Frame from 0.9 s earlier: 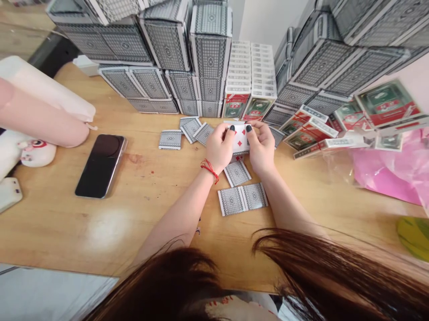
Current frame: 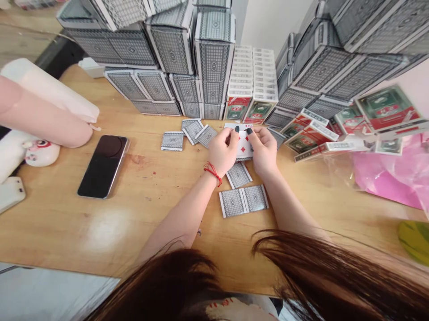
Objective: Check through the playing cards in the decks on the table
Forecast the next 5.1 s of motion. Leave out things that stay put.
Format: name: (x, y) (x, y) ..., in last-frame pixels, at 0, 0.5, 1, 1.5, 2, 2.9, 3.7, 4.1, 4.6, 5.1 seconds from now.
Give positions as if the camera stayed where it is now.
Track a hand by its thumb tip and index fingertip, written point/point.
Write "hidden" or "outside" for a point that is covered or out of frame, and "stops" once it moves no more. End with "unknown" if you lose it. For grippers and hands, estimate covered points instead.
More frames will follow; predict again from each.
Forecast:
red diamond playing card: (243, 143) (249, 135) (245, 133) (253, 128) (256, 134) (259, 136) (259, 137) (257, 139) (250, 134) (251, 132)
left hand: (239, 130)/(238, 143) (252, 140)/(250, 143) (239, 128)/(236, 132) (242, 131)/(244, 130) (257, 137)/(259, 126) (259, 144)/(262, 125) (260, 147)/(260, 123) (259, 147)/(254, 118) (256, 140)/(249, 118) (254, 138)/(254, 122)
right hand: (250, 130)/(250, 134) (265, 127)/(260, 134) (261, 126)/(260, 135) (268, 126)/(265, 131) (262, 129)/(259, 132) (263, 126)/(265, 137) (259, 128)/(262, 138) (262, 128)/(257, 135) (254, 134)/(248, 134) (255, 130)/(254, 130)

